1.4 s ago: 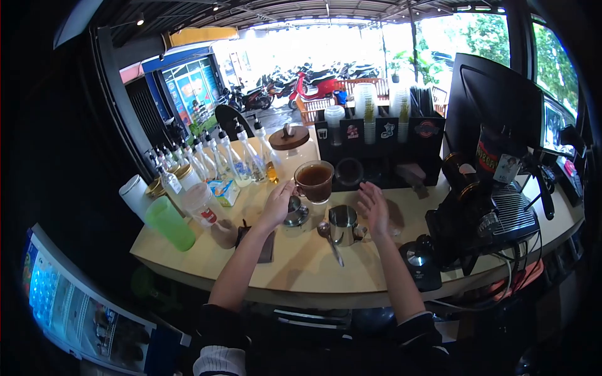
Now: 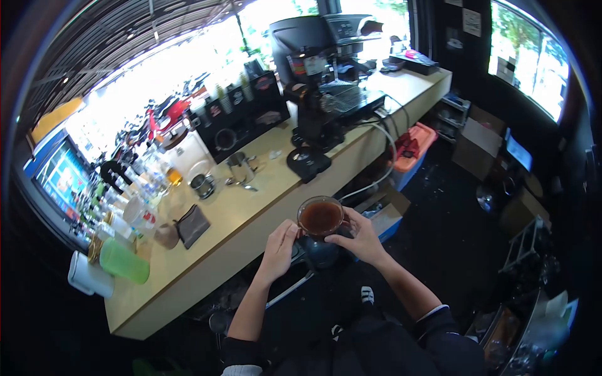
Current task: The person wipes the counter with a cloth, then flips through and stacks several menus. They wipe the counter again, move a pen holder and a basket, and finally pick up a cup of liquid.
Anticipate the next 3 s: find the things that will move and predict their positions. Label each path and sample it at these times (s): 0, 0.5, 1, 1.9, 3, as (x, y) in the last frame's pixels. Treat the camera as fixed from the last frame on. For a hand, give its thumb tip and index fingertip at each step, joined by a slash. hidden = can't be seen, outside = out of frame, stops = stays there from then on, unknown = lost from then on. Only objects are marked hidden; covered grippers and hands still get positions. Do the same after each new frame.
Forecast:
glass cup of coffee: (321, 219) (422, 186) (462, 148) (436, 92) (393, 78)
left hand: (294, 222)/(296, 234) (406, 184)/(404, 194) (452, 145)/(450, 154) (430, 90)/(430, 96) (391, 78)/(391, 83)
right hand: (328, 236)/(332, 205) (426, 205)/(429, 178) (467, 161)/(466, 144) (441, 98)/(436, 90) (399, 81)/(390, 77)

